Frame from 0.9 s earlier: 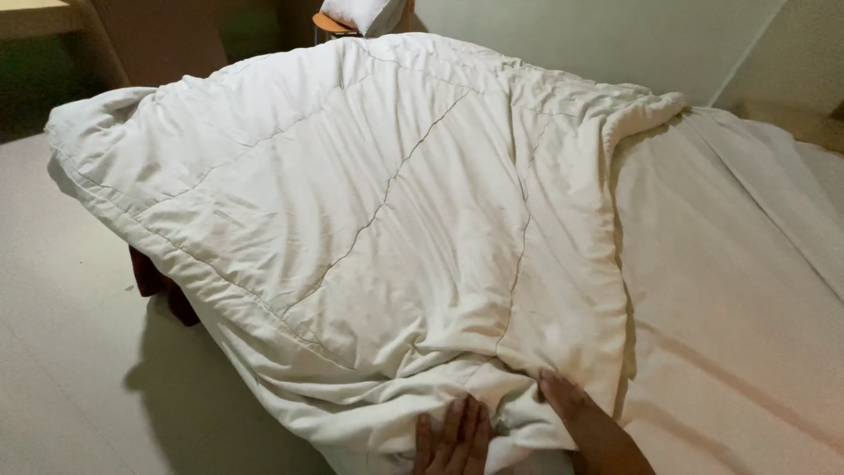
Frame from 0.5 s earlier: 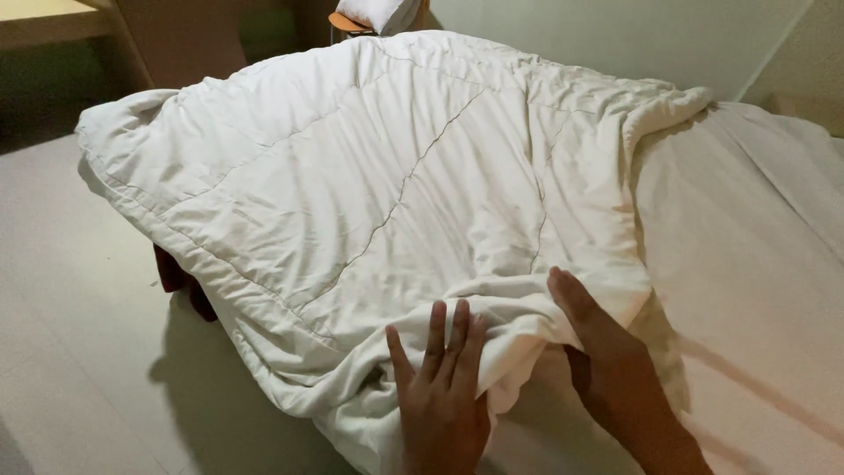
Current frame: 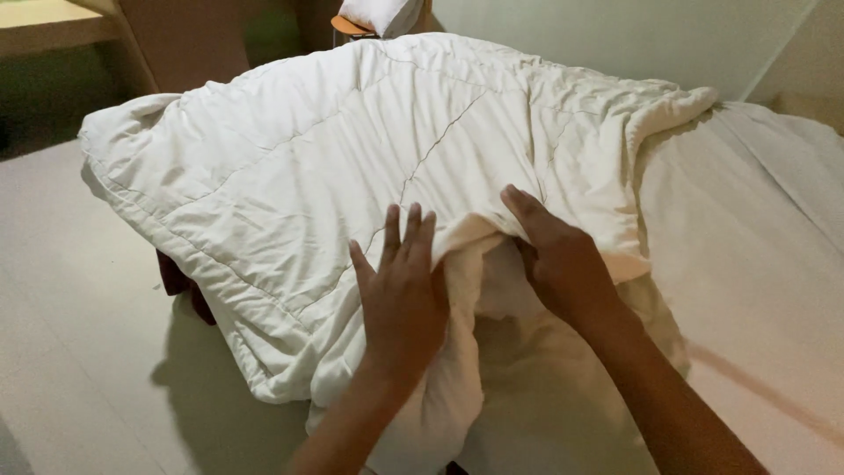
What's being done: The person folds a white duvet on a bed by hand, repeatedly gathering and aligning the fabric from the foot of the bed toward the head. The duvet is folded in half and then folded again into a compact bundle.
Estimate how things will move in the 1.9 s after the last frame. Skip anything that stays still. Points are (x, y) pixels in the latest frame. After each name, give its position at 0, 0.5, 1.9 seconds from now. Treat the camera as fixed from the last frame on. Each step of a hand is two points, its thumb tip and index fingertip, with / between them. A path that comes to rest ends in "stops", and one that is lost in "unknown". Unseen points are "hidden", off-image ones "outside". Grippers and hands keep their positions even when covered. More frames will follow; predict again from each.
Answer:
white quilted duvet: (396, 198) (395, 179) (397, 204)
left hand: (438, 267)/(427, 216) (386, 198)/(374, 179) (396, 275)/(389, 251)
right hand: (524, 238)/(509, 190) (454, 191)/(446, 165) (444, 249)/(434, 231)

